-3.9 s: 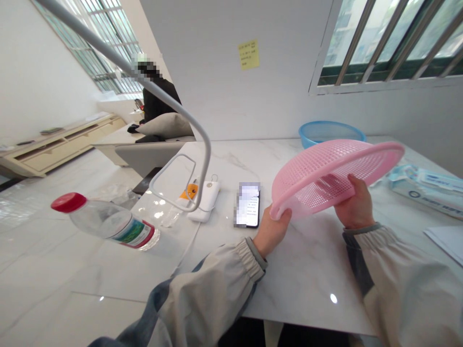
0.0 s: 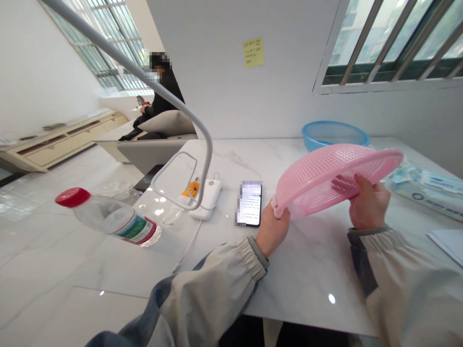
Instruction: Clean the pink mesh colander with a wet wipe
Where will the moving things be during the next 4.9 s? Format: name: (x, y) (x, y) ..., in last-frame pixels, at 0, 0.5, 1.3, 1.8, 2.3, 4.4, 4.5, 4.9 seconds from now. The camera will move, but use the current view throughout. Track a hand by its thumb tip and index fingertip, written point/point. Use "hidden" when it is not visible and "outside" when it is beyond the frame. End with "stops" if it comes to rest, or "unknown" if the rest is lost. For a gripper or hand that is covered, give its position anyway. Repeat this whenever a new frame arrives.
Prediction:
pink mesh colander: (332, 178) (329, 179) (333, 180) (337, 179) (339, 175) (343, 187) stops
right hand: (354, 177)/(354, 176) (348, 181)/(348, 178) (360, 170)/(358, 175) (349, 176)/(356, 175) (336, 176)/(338, 177) (372, 176)/(363, 179) (372, 176)/(363, 179) (367, 176)/(366, 179)

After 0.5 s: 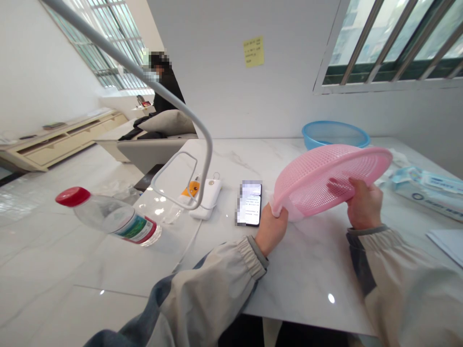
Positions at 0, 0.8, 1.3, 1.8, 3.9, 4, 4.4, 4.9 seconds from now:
pink mesh colander: (329, 179) (333, 180) (337, 179) (338, 175) (343, 187) stops
right hand: (347, 181)/(348, 178) (359, 170)/(357, 175) (348, 176)/(355, 175) (336, 176)/(337, 177) (371, 176)/(362, 179) (371, 176)/(362, 179) (366, 176)/(365, 179) (354, 176)/(357, 176)

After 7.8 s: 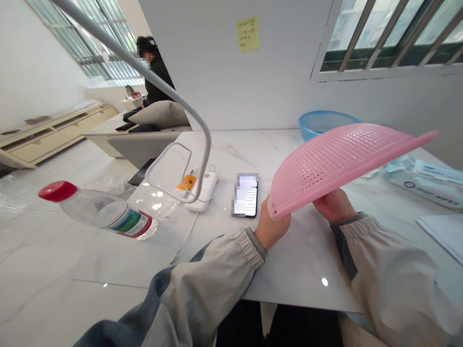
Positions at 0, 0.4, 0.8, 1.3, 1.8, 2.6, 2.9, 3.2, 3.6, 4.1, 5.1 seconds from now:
pink mesh colander: (341, 162) (333, 158) (332, 154) (334, 154) (325, 147) (303, 150) (311, 153) (320, 153) (326, 153) (329, 154) (301, 146)
white wet wipe: hidden (291, 199) (287, 198) (287, 197) (293, 188) (297, 190) (295, 191) (296, 190) (295, 190) (295, 190) (290, 184)
left hand: (288, 203)/(294, 195) (284, 192)/(281, 182) (278, 191)/(274, 183) (277, 189)/(276, 187) (287, 191)/(283, 183) (281, 197)/(277, 185) (280, 198)/(277, 186) (287, 199)/(281, 184) (286, 199)/(280, 179) (284, 198)/(283, 186) (278, 193)/(272, 179)
right hand: (316, 173)/(314, 172) (308, 175)/(305, 173) (293, 203)/(291, 216) (286, 191)/(286, 199) (300, 185)/(299, 180) (309, 181)/(306, 173) (308, 185)/(307, 174) (309, 183)/(313, 172) (307, 180)/(315, 171) unknown

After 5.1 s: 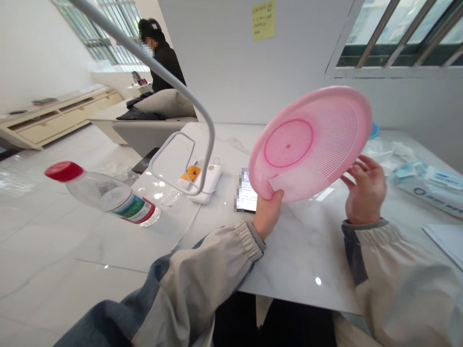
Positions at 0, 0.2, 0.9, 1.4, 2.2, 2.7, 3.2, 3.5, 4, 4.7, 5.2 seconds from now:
pink mesh colander: (311, 145) (313, 143) (329, 143) (349, 134) (365, 145) (363, 145) (355, 165) (362, 170) (361, 171) (350, 167) (345, 170)
white wet wipe: (296, 182) (294, 180) (305, 187) (320, 180) (339, 184) (337, 183) (367, 174) (372, 178) (369, 181) (351, 184) (344, 186)
left hand: (283, 191)/(278, 177) (282, 189)/(276, 175) (294, 194)/(288, 181) (300, 188)/(295, 183) (323, 216)/(320, 209) (318, 212)/(312, 208) (286, 185)/(284, 182) (293, 194)/(288, 197) (293, 193)/(287, 197) (293, 195)/(287, 199) (302, 209)/(300, 212)
right hand: (352, 167)/(359, 164) (333, 179)/(327, 195) (307, 188)/(301, 184) (323, 180)/(323, 166) (337, 177)/(339, 163) (339, 178)/(346, 164) (364, 174)/(382, 163) (376, 169)/(399, 161) (373, 171)/(389, 166) (358, 179)/(367, 165) (355, 181)/(361, 170)

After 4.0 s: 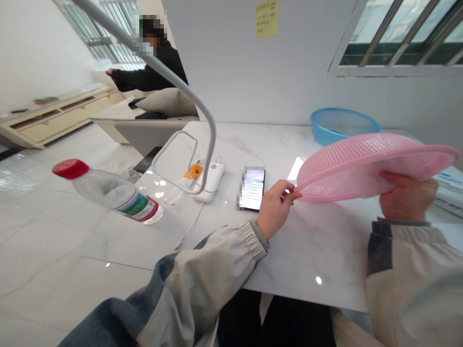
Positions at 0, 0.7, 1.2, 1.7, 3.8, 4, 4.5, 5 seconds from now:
pink mesh colander: (371, 168) (359, 165) (353, 167) (353, 170) (386, 158) (377, 156) (371, 167) (381, 171)
white wet wipe: (378, 178) (358, 182) (351, 184) (348, 186) hidden (336, 191) (368, 182) (380, 183)
left hand: (301, 190)/(294, 195) (301, 193)/(294, 197) (310, 206)/(307, 210) (316, 217)/(314, 219) (324, 215)/(317, 214) (322, 206)/(312, 206) (303, 189)/(299, 191) (307, 197)/(303, 202)
right hand: (382, 169)/(399, 164) (366, 177)/(375, 163) (363, 178)/(369, 168) (360, 181)/(365, 166) unknown

